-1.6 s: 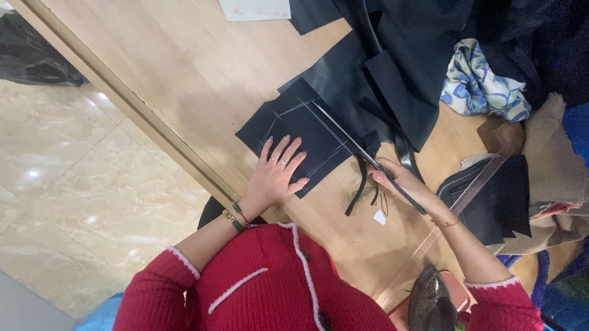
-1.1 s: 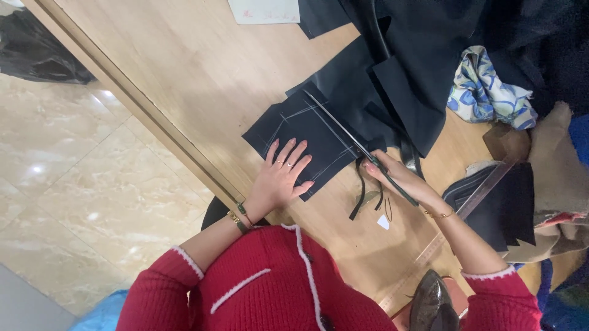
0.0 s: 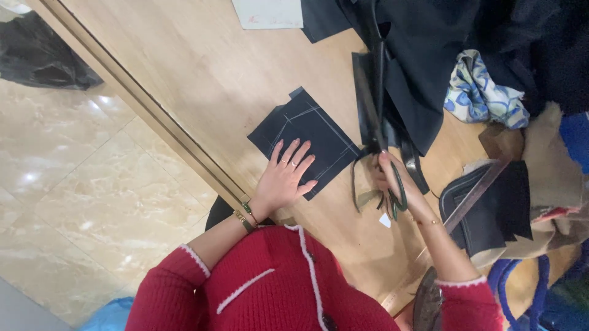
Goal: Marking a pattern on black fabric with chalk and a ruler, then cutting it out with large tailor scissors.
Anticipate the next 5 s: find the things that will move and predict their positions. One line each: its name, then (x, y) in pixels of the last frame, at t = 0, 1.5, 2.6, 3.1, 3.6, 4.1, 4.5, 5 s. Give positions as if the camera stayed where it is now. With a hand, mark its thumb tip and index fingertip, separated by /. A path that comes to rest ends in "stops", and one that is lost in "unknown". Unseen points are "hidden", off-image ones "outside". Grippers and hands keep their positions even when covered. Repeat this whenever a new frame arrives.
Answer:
large tailor scissors: (381, 143) (315, 217) (279, 191) (270, 185) (275, 185) (291, 153) (292, 145) (289, 145)
chalk-marked black pocket piece: (304, 141) (289, 121) (230, 95) stops
large black fabric sheet: (405, 74) (376, 63) stops
left hand: (317, 183)/(313, 157) (297, 90)/(297, 83) (172, 96)/(162, 76) (197, 133)/(189, 95) (202, 143)/(201, 103) stops
right hand: (377, 156)/(368, 170) (300, 233)/(289, 229) (268, 206)/(265, 208) (262, 202)/(260, 203) (267, 202)/(265, 201) (279, 162)/(293, 147) (281, 164)/(298, 144) (280, 163)/(297, 143)

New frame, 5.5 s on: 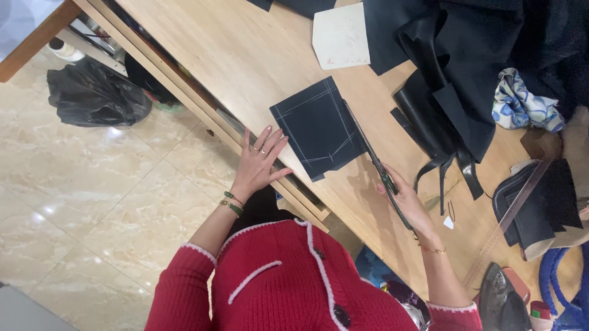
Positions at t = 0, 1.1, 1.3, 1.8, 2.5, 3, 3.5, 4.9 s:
large tailor scissors: (378, 165) (387, 183) (386, 204) (338, 190) (255, 180) (250, 166) (265, 161) (274, 160)
left hand: (296, 172)/(290, 137) (294, 169)/(290, 138) (308, 149)/(315, 129) (309, 134)/(310, 128) (307, 130)/(317, 128) stops
right hand: (376, 182)/(381, 164) (389, 204)/(387, 185) (393, 225)/(375, 204) (332, 210)/(321, 189) (245, 194)/(240, 174) (245, 168)/(248, 160) (260, 158)/(265, 165) (273, 160)/(266, 154)

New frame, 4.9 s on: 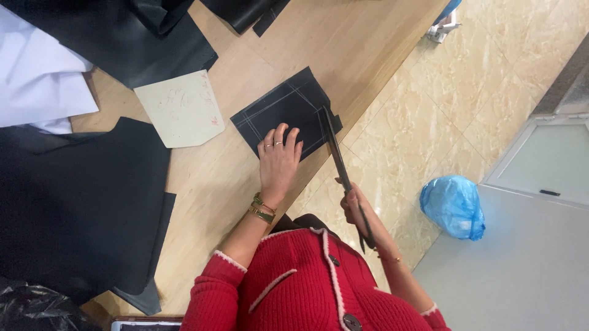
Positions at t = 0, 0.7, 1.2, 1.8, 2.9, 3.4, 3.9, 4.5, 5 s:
large tailor scissors: (345, 180) (361, 146) (359, 135) (359, 135) (386, 94) (374, 159) (363, 202) (351, 209) (337, 190)
chalk-marked black pocket piece: (285, 117) (283, 120) (286, 125) (285, 126) (281, 129) (280, 126) (280, 125) stops
V-shaped black fabric offcut: hidden hidden hidden hidden (336, 79) (345, 66) (357, 50) stops
right hand: (352, 187)/(334, 184) (369, 155)/(353, 149) (367, 147)/(354, 140) (368, 142)/(357, 148) (391, 104)/(381, 115) (394, 163)/(367, 175) (378, 205)/(350, 204) (366, 218)/(340, 208) (343, 202)/(329, 192)

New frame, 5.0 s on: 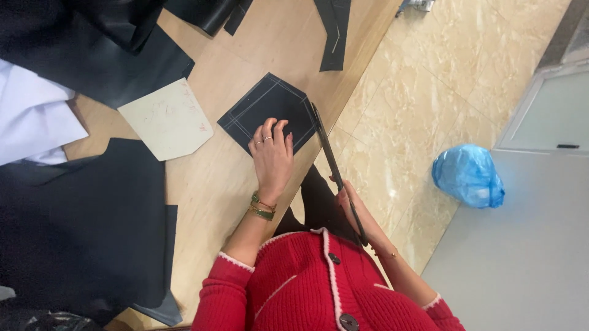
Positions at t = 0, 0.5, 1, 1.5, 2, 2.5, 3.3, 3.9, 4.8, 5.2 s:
large tailor scissors: (337, 177) (334, 174) (334, 171) (332, 168) (334, 169) (350, 130) (347, 67) (346, 26) (320, 47) (317, 50)
chalk-marked black pocket piece: (269, 117) (267, 116) (266, 115) (267, 115) (267, 115) (267, 118) (270, 126) stops
left hand: (288, 135)/(286, 123) (288, 135)/(286, 123) (288, 135)/(286, 123) (289, 135)/(286, 123) (288, 135)/(286, 123) (289, 135)/(285, 123) (305, 132)/(287, 125) (296, 111)/(283, 116) stops
right hand: (343, 187)/(330, 181) (338, 185)/(328, 181) (339, 181)/(327, 182) (330, 176)/(326, 173) (332, 176)/(329, 181) (353, 137)/(344, 140) (364, 59)/(368, 86) (355, 11)/(344, 22) (334, 41)/(310, 46) (330, 43)/(309, 50)

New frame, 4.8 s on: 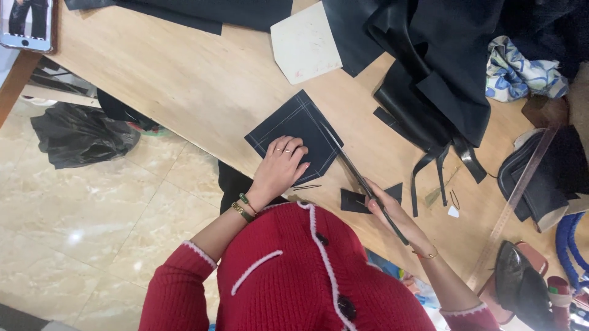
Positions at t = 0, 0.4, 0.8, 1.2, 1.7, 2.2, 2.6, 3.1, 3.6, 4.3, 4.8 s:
large tailor scissors: (364, 186) (360, 182) (359, 181) (349, 168) (344, 163) (336, 151) (359, 159) (469, 233) (489, 233) (517, 237) (517, 237)
V-shaped black fabric offcut: (368, 201) (368, 201) (368, 201) (368, 201) (368, 201) (368, 201) (368, 201) (368, 201) (368, 201) (382, 200) (388, 172)
narrow black fabric strip: hidden hidden hidden hidden hidden (321, 116) (321, 116) (333, 123) (338, 130) (381, 226) hidden
left hand: (309, 165)/(305, 152) (309, 164)/(306, 152) (310, 164)/(305, 152) (310, 165)/(305, 152) (310, 164)/(306, 151) (310, 163)/(306, 150) (309, 164)/(306, 151) (326, 121)/(334, 118) (320, 114)/(322, 115) (360, 215)/(375, 203) (386, 169)/(389, 162)
right hand: (369, 198)/(362, 179) (368, 194)/(359, 177) (369, 196)/(360, 182) (352, 178)/(346, 169) (351, 174)/(345, 172) (344, 161)/(342, 165) (369, 175)/(357, 176) (447, 229)/(456, 237) (450, 232)/(480, 238) (449, 211)/(465, 204) (430, 157)/(452, 147)

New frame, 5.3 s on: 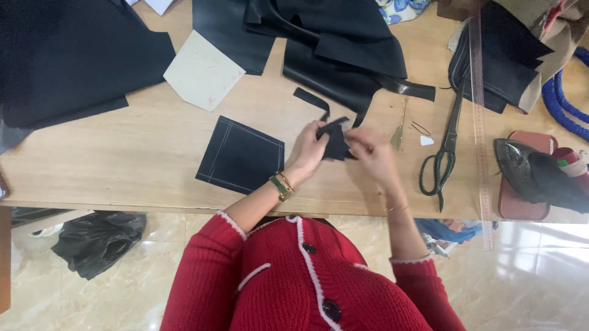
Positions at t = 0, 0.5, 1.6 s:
large tailor scissors: (448, 145) (448, 145) (421, 168)
V-shaped black fabric offcut: (335, 142) (339, 152) (341, 170)
glossy black fabric strip: (410, 89) (388, 120) (358, 146)
left hand: (334, 137)/(336, 128) (337, 160)/(333, 129) (321, 170)/(330, 165)
right hand: (350, 143)/(345, 132) (369, 128)/(373, 125) (430, 180)/(424, 171)

